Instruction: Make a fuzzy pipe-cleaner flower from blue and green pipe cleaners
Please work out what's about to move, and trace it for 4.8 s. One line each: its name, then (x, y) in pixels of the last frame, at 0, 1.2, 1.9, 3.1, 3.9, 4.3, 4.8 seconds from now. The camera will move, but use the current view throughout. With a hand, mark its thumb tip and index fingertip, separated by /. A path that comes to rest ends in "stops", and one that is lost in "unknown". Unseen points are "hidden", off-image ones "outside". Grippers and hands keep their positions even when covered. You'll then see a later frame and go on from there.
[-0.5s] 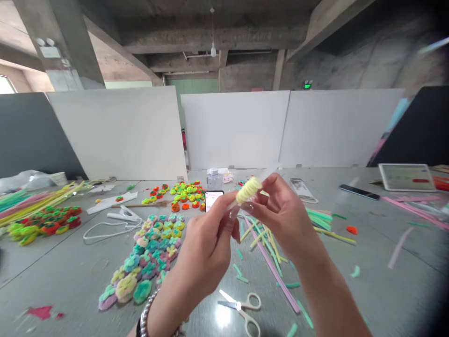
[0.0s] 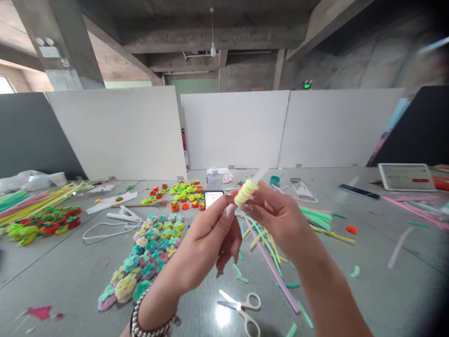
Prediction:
pale yellow coiled pipe cleaner: (246, 193) (248, 190) (241, 193) (241, 197) (246, 196) (258, 193) (246, 191)
translucent plastic strip: (255, 180) (259, 183) (250, 181) (251, 185) (261, 185) (274, 185) (260, 179)
left hand: (237, 209)/(248, 218) (229, 205)/(239, 196) (233, 206)/(232, 229) (236, 209)/(232, 231) (232, 207)/(244, 209) (233, 207)/(230, 190) (227, 206)/(239, 206)
right hand: (240, 204)/(232, 199) (234, 202)/(235, 189) (247, 190)/(227, 191) (248, 191)/(230, 190) (238, 207)/(229, 197) (241, 202)/(243, 204) (233, 207)/(238, 197)

